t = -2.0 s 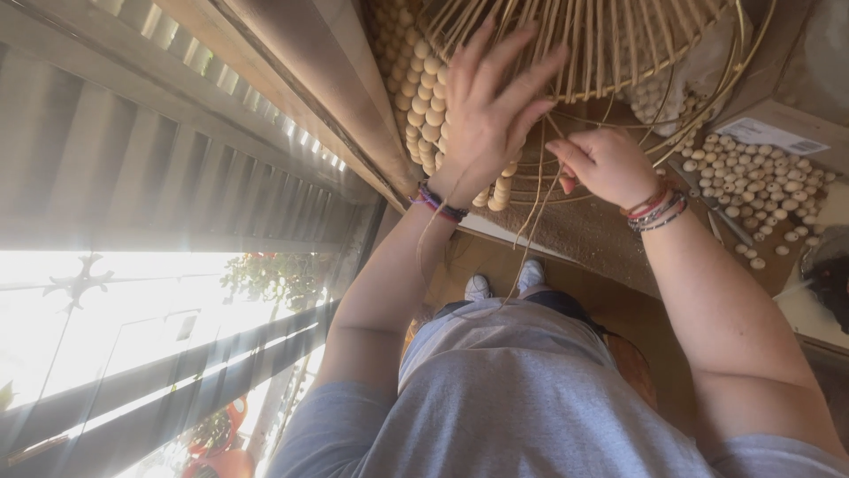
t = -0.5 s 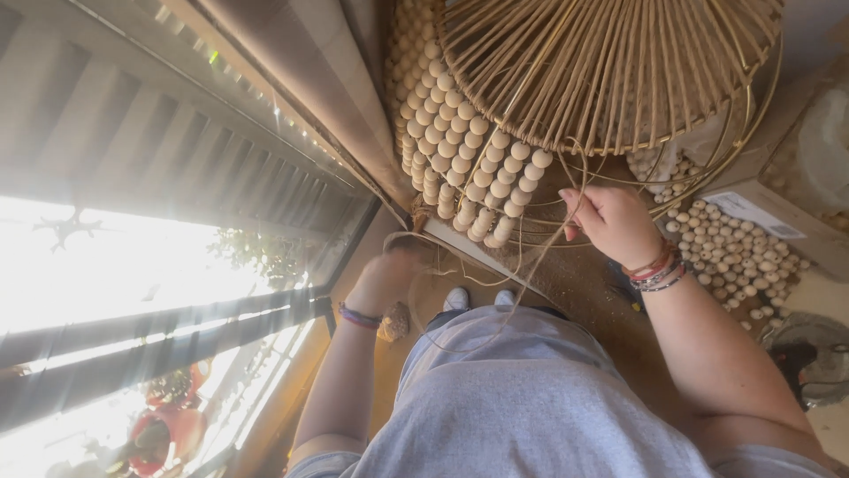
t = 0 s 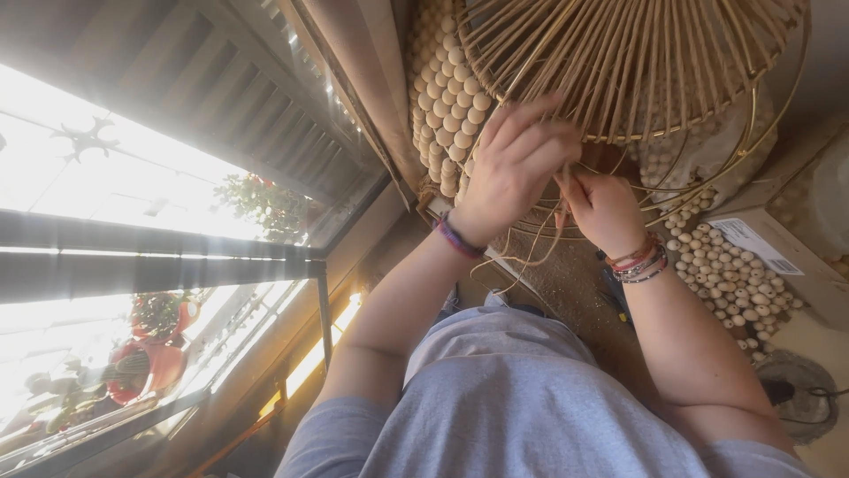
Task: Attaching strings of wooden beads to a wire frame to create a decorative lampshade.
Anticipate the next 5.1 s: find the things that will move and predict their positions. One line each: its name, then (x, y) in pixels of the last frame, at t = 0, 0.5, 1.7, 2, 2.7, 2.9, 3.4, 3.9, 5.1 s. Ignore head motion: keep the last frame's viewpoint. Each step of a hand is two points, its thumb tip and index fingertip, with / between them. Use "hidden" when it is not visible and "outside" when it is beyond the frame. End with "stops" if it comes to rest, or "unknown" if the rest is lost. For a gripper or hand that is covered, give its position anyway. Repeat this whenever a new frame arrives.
tan jute twine: (547, 247) (523, 238) (503, 244) (505, 239) (517, 234) (505, 243) (528, 237) (518, 231) (518, 233)
left hand: (563, 165)/(573, 158) (411, 248)/(420, 243) (383, 272)/(384, 266) (460, 218)/(470, 220) (430, 269)/(428, 265) (505, 236)/(534, 219) (482, 282)/(483, 275) (478, 272)/(463, 265) (457, 250)/(446, 255)

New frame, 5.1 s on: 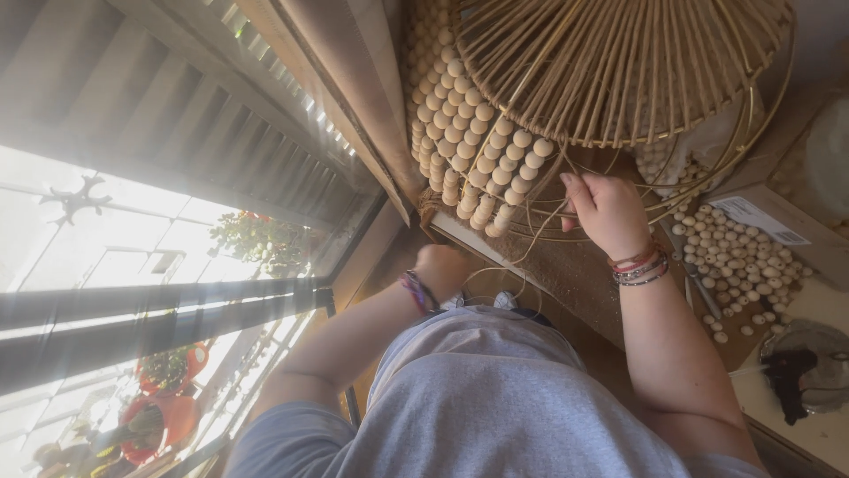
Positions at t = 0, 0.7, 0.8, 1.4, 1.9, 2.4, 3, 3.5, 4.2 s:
tan jute twine: (535, 240) (535, 239) (535, 240) (533, 223) (536, 235) (636, 245) (558, 198) (527, 232) (635, 231)
left hand: (472, 262)/(462, 270) (525, 297)/(502, 317) (469, 272)/(453, 276) (486, 279)/(483, 269) (529, 287)/(511, 307) (568, 114)/(633, 136) (534, 282)/(555, 240) (523, 294)/(538, 288) (560, 116)/(630, 137)
right hand: (562, 179)/(573, 215) (560, 179)/(571, 215) (559, 177)/(571, 214) (558, 180)/(567, 214) (559, 182)/(568, 216) (556, 179)/(564, 200) (547, 176)/(560, 213) (549, 180)/(560, 214) (567, 183)/(573, 210)

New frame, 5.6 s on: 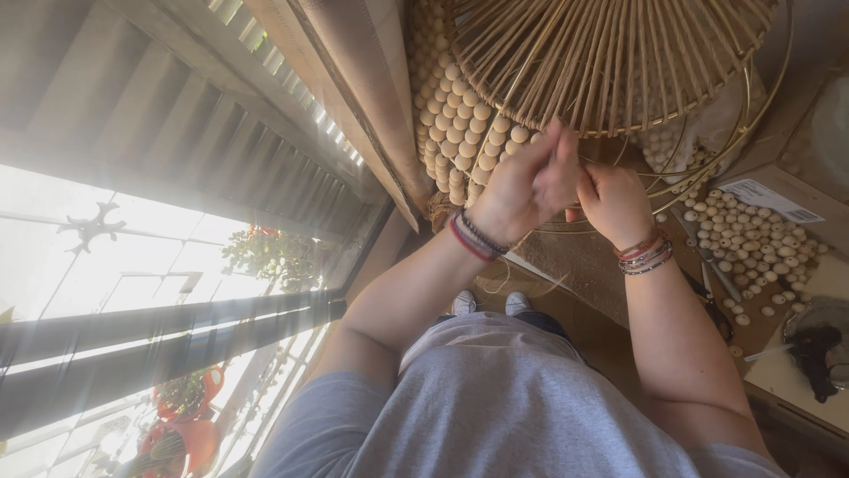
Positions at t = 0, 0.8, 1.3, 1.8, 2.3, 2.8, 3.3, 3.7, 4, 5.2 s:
tan jute twine: (517, 248) (539, 223) (585, 164) (541, 232) (526, 237) (549, 215) (548, 224) (580, 213) (552, 215) (640, 156)
left hand: (541, 131)/(582, 133) (513, 267)/(494, 259) (568, 159)/(577, 188) (506, 317)/(512, 309) (573, 105)/(641, 117) (552, 278)/(557, 238) (511, 281)/(499, 275) (551, 222)/(561, 253) (557, 286)/(572, 234) (649, 90)/(630, 79)
right hand: (565, 168)/(579, 200) (562, 172)/(575, 205) (583, 176)/(582, 195) (567, 174)/(578, 208) (577, 180)/(583, 196) (561, 170)/(575, 205) (564, 172)/(576, 204) (562, 170)/(575, 203) (564, 166)/(577, 199) (606, 197)/(605, 209)

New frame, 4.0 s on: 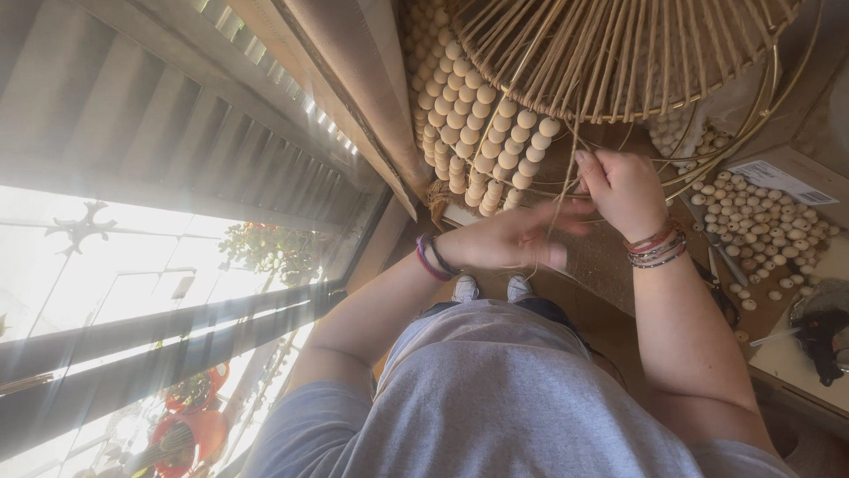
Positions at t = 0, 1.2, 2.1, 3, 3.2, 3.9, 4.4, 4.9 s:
tan jute twine: (558, 207) (655, 144) (649, 133) (587, 172) (582, 179) (625, 145) (639, 173) (615, 162)
left hand: (565, 284)/(579, 227) (669, 73)/(646, 61) (665, 75)/(649, 53) (617, 127)/(617, 124) (613, 151)/(621, 147) (600, 150)/(643, 153) (610, 105)/(644, 75) (611, 115)/(615, 88)
right hand: (571, 155)/(585, 189) (616, 187)/(615, 199) (613, 130)/(679, 112) (605, 124)/(677, 118) (633, 138)/(693, 106) (630, 137)/(615, 168) (627, 106)/(639, 103) (622, 96)/(619, 69)

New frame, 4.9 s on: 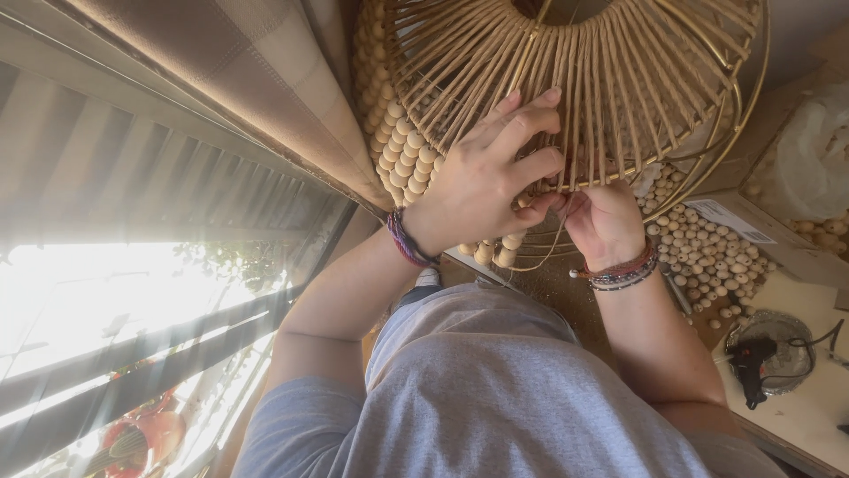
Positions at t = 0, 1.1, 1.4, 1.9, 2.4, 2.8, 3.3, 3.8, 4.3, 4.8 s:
tan jute twine: (557, 232) (560, 197) (566, 195) (550, 203) (552, 202) (559, 195) (600, 199) (590, 236) (567, 239) (523, 263)
left hand: (553, 192)/(555, 173) (575, 166)/(547, 159) (573, 180)/(554, 179) (565, 187)/(539, 191) (557, 200)/(546, 204) (574, 184)/(555, 190) (592, 267)/(595, 257) (560, 294)/(554, 286) (534, 293)/(533, 285) (479, 305)/(508, 304)
right hand: (570, 159)/(570, 131) (558, 177)/(563, 131) (562, 200)/(550, 204) (538, 206)/(531, 197) (550, 196)/(547, 188) (548, 257)/(571, 247) (559, 241)/(590, 247) (572, 248)/(578, 251) (537, 223)/(559, 260) (526, 221)/(539, 266)

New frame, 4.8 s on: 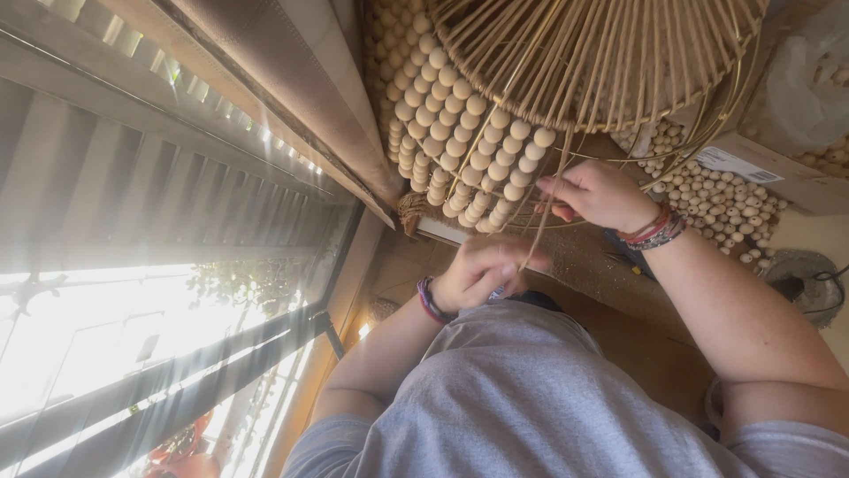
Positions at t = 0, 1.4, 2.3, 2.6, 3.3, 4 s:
tan jute twine: (545, 215) (536, 202) (546, 225) stops
left hand: (509, 261)/(538, 255) (391, 173)/(361, 129) (501, 171)/(487, 166) (505, 139)/(478, 117) (406, 176)/(403, 177) (460, 100)/(427, 55)

